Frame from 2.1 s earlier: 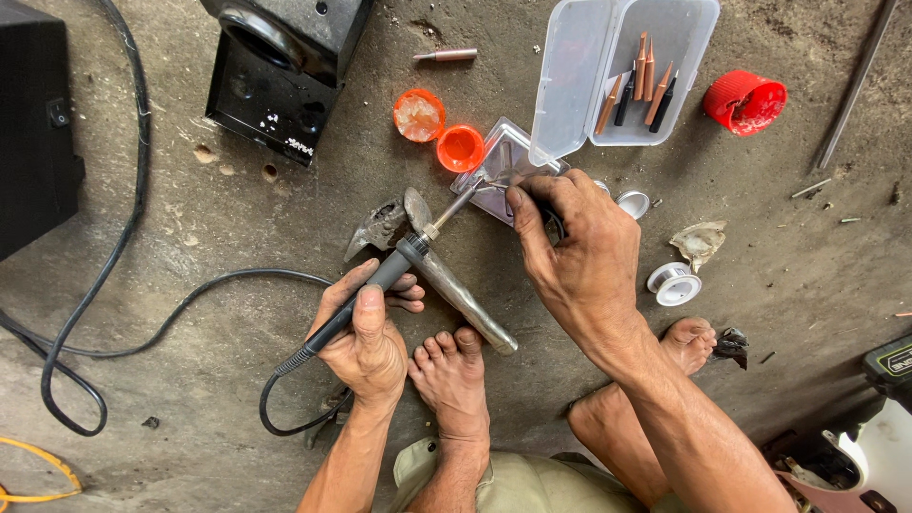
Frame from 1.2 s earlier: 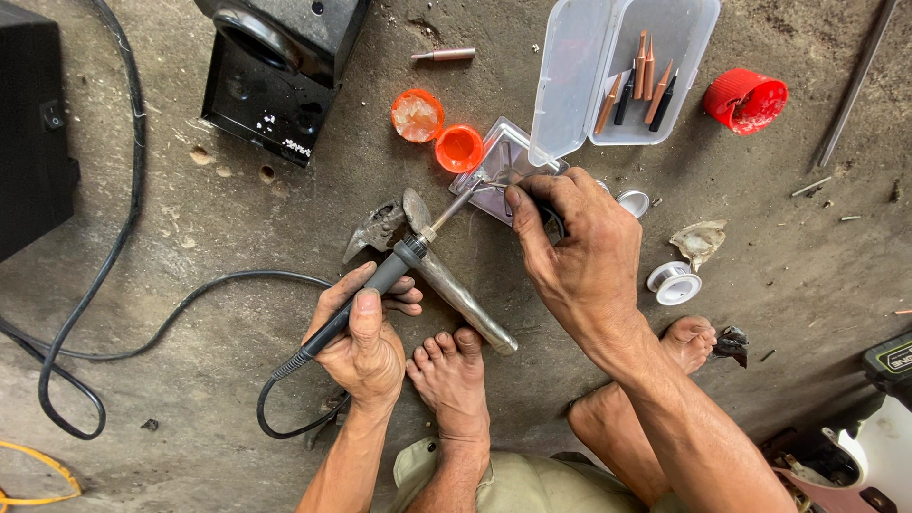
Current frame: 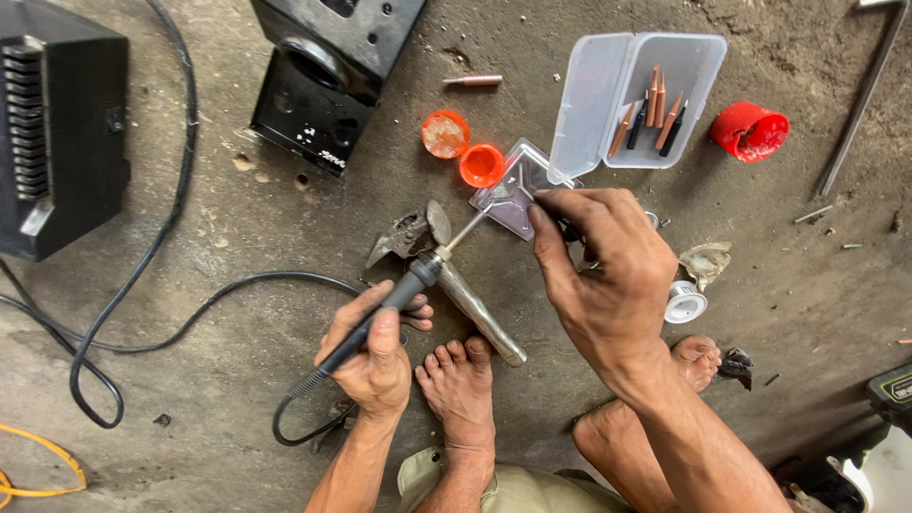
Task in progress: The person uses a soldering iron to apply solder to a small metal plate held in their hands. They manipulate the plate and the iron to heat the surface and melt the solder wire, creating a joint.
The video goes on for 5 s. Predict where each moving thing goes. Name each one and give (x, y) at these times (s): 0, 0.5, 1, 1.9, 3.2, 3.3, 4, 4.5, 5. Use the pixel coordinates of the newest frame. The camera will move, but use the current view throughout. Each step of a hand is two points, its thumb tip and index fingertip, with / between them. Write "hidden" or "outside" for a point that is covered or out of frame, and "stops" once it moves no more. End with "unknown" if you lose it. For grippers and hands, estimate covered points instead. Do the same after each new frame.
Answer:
thin metal tool with dark handle: (533, 198) (459, 143) (451, 150) (442, 158) (435, 151) (429, 153) (426, 165) (496, 206) (517, 206)
small orange flux container with open lid: (445, 134) (445, 134) (434, 142) (430, 150) stops
left hand: (388, 312)/(388, 288) (407, 314)/(403, 295) (401, 314)/(400, 291) (401, 313)/(400, 289) (402, 315)/(401, 291) (402, 315)/(401, 291) (401, 316)/(399, 292) (395, 313)/(394, 289) (380, 295)/(387, 273)
right hand: (537, 205)/(537, 202) (480, 153)/(470, 156) (461, 157)/(465, 151) (456, 162)/(454, 160) (448, 161)/(452, 153) (445, 161)/(444, 153) (437, 172)/(442, 169) (500, 213)/(510, 207) (522, 211)/(526, 208)

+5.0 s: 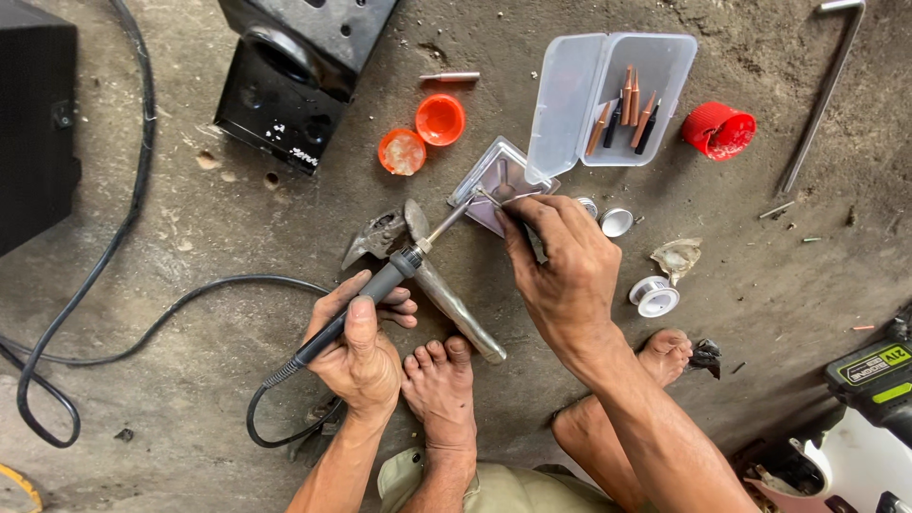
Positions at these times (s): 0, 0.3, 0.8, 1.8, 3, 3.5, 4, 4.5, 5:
soldering iron with gray and black handle: (375, 291) (381, 288) (380, 287) (381, 287) (380, 287) (380, 287) (380, 286) (376, 292) (348, 309)
left hand: (360, 299)/(367, 275) (370, 300)/(372, 278) (370, 299)/(372, 278) (369, 296)/(371, 276) (368, 297)/(371, 276) (367, 298)/(370, 275) (367, 299)/(370, 276) (365, 303)/(367, 280) (330, 330)/(328, 301)

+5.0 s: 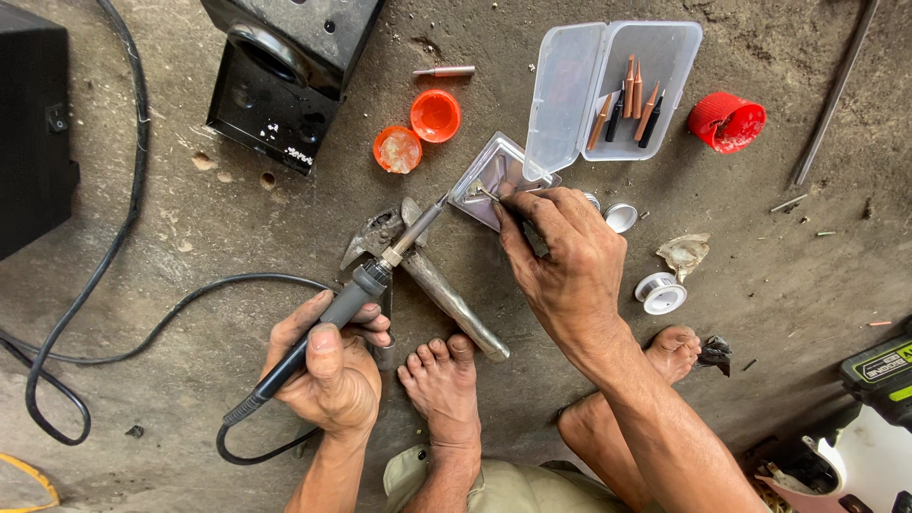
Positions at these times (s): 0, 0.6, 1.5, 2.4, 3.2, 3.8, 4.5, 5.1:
soldering iron with gray and black handle: (343, 309) (352, 301) (371, 295) stops
left hand: (325, 330)/(324, 301) (337, 321)/(338, 291) (357, 307)/(358, 284) stops

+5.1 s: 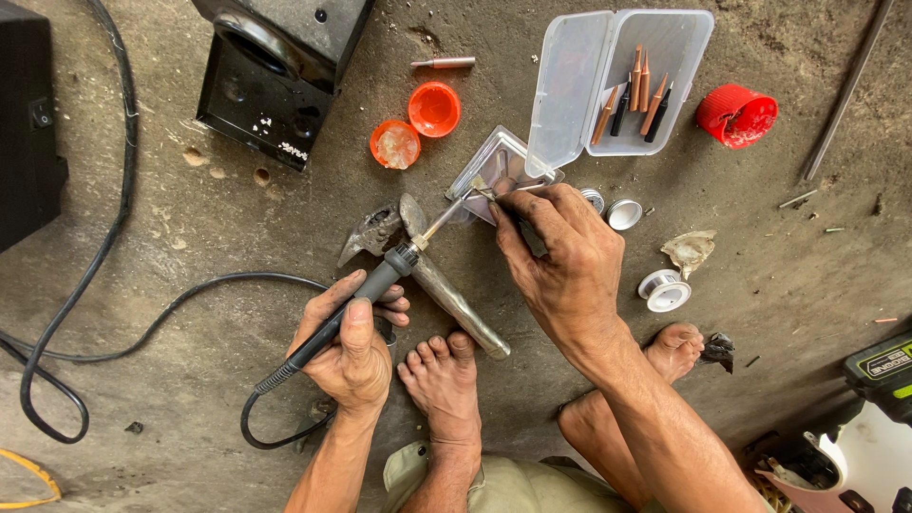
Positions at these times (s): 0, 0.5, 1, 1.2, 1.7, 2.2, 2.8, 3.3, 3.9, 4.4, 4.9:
soldering iron with gray and black handle: (370, 291) (370, 291) (373, 290) (374, 289) (354, 314) (275, 363) (313, 323) (364, 298) (359, 319) (368, 297) (373, 295)
thin metal tool with dark handle: (493, 200) (493, 200) (493, 201) (493, 202) (493, 201) (495, 201) (523, 207) (513, 201) (507, 240) (503, 224) (502, 221)
left hand: (359, 300)/(360, 279) (360, 301)/(360, 278) (361, 300)/(362, 277) (361, 299)/(362, 278) (343, 331)/(338, 304) (253, 394)/(248, 364) (303, 342)/(297, 313) (365, 314)/(343, 294) (363, 335)/(338, 316) (371, 317)/(350, 295) (376, 312)/(360, 288)
right hand: (500, 207)/(501, 206) (499, 206)/(501, 205) (500, 206)/(500, 207) (502, 207)/(503, 207) (497, 209)/(504, 199) (499, 210)/(506, 193) (523, 221)/(525, 202) (518, 213)/(529, 199) (515, 256)/(523, 243) (506, 233)/(520, 236) (503, 230)/(518, 232)

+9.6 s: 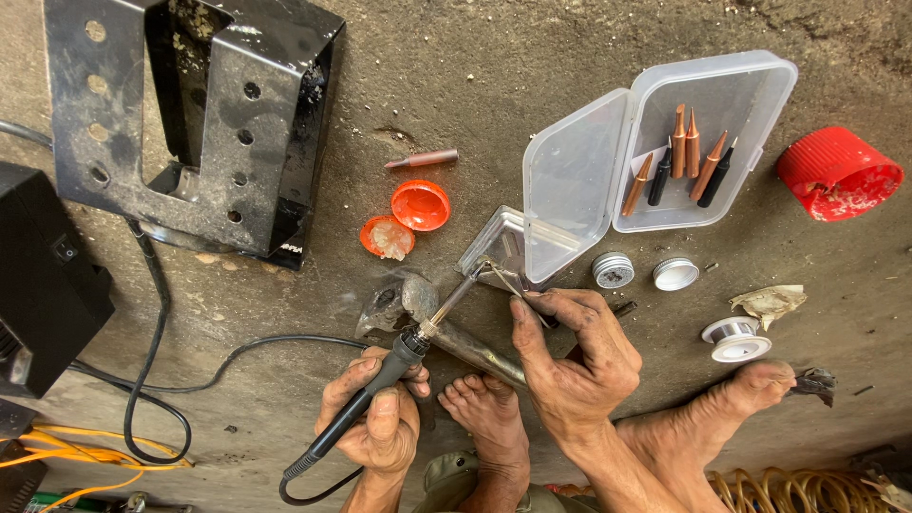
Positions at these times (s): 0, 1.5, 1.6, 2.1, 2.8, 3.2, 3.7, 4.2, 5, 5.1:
soldering iron with gray and black handle: (388, 375) (380, 383) (370, 397) (380, 377) (382, 374) (382, 373) (384, 375) (376, 370) stops
left hand: (386, 396)/(372, 368) (383, 401)/(369, 374) (376, 413)/(362, 387) (380, 398)/(369, 370) (382, 392)/(370, 365) (380, 391)/(371, 363) (381, 394)/(371, 367) (373, 389)/(366, 362) stops

